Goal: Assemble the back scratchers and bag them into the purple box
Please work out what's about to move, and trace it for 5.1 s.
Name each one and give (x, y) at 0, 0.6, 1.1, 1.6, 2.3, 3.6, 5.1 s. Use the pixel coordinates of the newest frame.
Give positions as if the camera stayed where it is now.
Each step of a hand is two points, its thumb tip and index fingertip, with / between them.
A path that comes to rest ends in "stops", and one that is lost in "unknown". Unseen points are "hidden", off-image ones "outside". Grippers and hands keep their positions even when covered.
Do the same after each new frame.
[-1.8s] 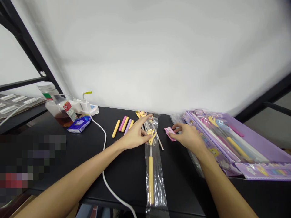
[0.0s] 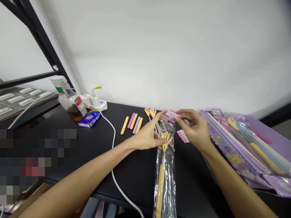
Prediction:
yellow back scratcher in clear bag: (163, 168) (165, 170) (165, 170) (156, 163) (157, 165) (156, 166) (163, 138)
pink label card: (171, 116) (171, 120) (172, 118) (179, 116) (177, 118) (172, 126) (144, 103)
left hand: (171, 144)/(167, 108) (173, 145)/(167, 106) (173, 143)/(167, 106) (170, 140)/(167, 114) (169, 142)/(175, 125) (168, 142)/(174, 135) (153, 115)/(153, 112)
right hand: (176, 117)/(177, 113) (175, 120)/(175, 116) (176, 118)/(180, 117) (181, 117)/(183, 114) (181, 118)/(181, 116) (173, 123)/(175, 121) (162, 133)/(167, 131)

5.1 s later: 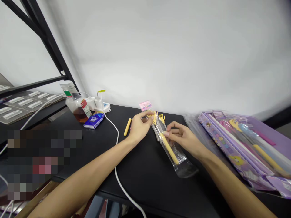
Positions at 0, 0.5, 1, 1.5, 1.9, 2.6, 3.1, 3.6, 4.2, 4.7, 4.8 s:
yellow back scratcher in clear bag: (165, 139) (185, 135) (244, 139) (242, 143) stops
pink label card: (146, 105) (165, 106) (229, 105) hidden hidden hidden hidden hidden hidden hidden hidden
metal rod with yellow claw: (167, 130) (167, 130) (167, 130) (167, 130) (167, 130) (173, 133) (175, 129) (186, 120) (193, 125) stops
yellow handle grip: (127, 127) (127, 127) (127, 127) (127, 127) (127, 127) (132, 130) (135, 132) (147, 119) (151, 123) (152, 126) (152, 126)
left hand: (155, 117)/(155, 114) (172, 120)/(171, 116) (217, 140)/(220, 137) (193, 132)/(192, 133) (165, 133)/(165, 132) (145, 125)/(143, 120) (137, 126)/(141, 121) (151, 118)/(158, 112) (159, 125)/(163, 122) (161, 128)/(158, 130) (161, 128)/(157, 132)
right hand: (163, 134)/(169, 132) (184, 131)/(185, 128) (245, 133)/(242, 129) (218, 128)/(215, 127) (193, 127)/(192, 126) (173, 136)/(173, 128) (175, 132)/(173, 122) (181, 120)/(182, 119) (192, 110)/(186, 122) (185, 115)/(182, 126) (184, 117)/(186, 130)

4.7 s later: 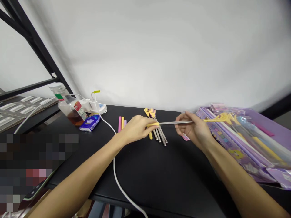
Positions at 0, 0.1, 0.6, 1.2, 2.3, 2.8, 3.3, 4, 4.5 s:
metal rod with yellow claw: (191, 122) (192, 122) (176, 118) (173, 125) (193, 110) (213, 117) (189, 116) (194, 114) (188, 114)
yellow handle grip: (149, 125) (150, 125) (146, 121) (149, 125) (127, 121) (131, 116) (116, 118) (121, 111) (125, 120)
left hand: (158, 126)/(156, 129) (159, 126)/(155, 130) (156, 124)/(154, 125) (158, 126)/(151, 132) (155, 117)/(154, 117) (152, 115)/(154, 115) (161, 117)/(159, 120) (153, 112)/(154, 109) (152, 117)/(149, 116)
right hand: (183, 111)/(181, 122) (182, 113)/(185, 127) (178, 115)/(179, 119) (175, 125)/(173, 128) (225, 96)/(219, 106) (266, 104)/(257, 115) (261, 107)/(252, 115) (252, 112)/(253, 115) (224, 106)/(230, 112)

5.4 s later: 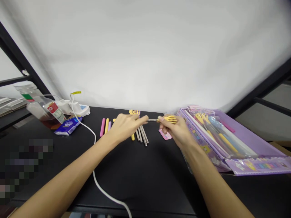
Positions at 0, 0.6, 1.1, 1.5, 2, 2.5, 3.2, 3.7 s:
metal rod with yellow claw: (158, 120) (169, 112) (164, 118) (182, 117) (167, 115) (163, 116) (156, 124) (159, 114)
yellow handle grip: (122, 120) (99, 109) (87, 120) (102, 108) (114, 124) (118, 117) (127, 123) (139, 122)
left hand: (141, 121)/(141, 117) (128, 111)/(129, 112) (145, 118)/(146, 119) (131, 113)/(134, 111) (147, 119)/(146, 119) (141, 118)/(139, 117) (145, 124)/(144, 122) (143, 123)/(143, 120)
right hand: (163, 115)/(166, 120) (222, 107)/(219, 117) (225, 108)/(220, 118) (246, 121)/(247, 125) (188, 104)/(191, 114) (178, 111)/(179, 118) (157, 117)/(158, 127) (165, 118)/(164, 116)

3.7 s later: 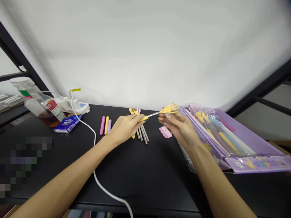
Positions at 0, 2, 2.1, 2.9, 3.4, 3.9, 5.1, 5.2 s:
metal rod with yellow claw: (161, 111) (164, 116) (163, 111) (150, 104) (145, 106) (147, 137) (152, 126) (151, 125)
yellow handle grip: (140, 120) (142, 124) (143, 122) (141, 130) (144, 135) (176, 136) (178, 128) (177, 127)
clear plastic bag: hidden (186, 141) (183, 141) (152, 142) (150, 135) (134, 120) (126, 115) (126, 116)
left hand: (144, 121)/(144, 118) (149, 124)/(147, 126) (151, 122)/(149, 126) (146, 113)/(152, 116) (140, 112)/(148, 112) (139, 113)/(133, 102) (136, 110)/(128, 101) (136, 110)/(129, 101)
right hand: (166, 115)/(165, 114) (187, 131)/(184, 126) unknown

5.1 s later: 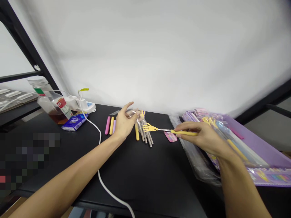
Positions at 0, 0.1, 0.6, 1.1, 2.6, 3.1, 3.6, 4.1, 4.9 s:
metal rod with yellow claw: (157, 129) (156, 128) (143, 119) (134, 105) (144, 124) (148, 134) (152, 141) (151, 144) (155, 149)
yellow handle grip: (184, 133) (183, 131) (159, 131) (151, 125) (155, 151) (156, 171) (156, 185) (153, 190) (151, 195)
clear plastic bag: (132, 117) (132, 117) (142, 120) (139, 114) (149, 137) (154, 158) (155, 166) (152, 168) (152, 171)
pink label card: (170, 137) (170, 137) (170, 137) (170, 137) (170, 137) (170, 137) (171, 131) (166, 125) (168, 119)
left hand: (142, 112)/(134, 102) (142, 112)/(135, 103) (152, 117)/(142, 105) (154, 120)/(147, 106) (145, 114)/(139, 106) (153, 126)/(148, 114) (157, 132)/(153, 123) (158, 136)/(155, 111) (162, 141)/(162, 119)
right hand: (174, 133)/(174, 132) (174, 133)/(173, 131) (158, 137)/(163, 131) (155, 138)/(167, 133) (159, 157)/(166, 149) (169, 135)/(177, 136) (170, 134)/(176, 132) (168, 127)/(168, 121) (171, 122)/(169, 116)

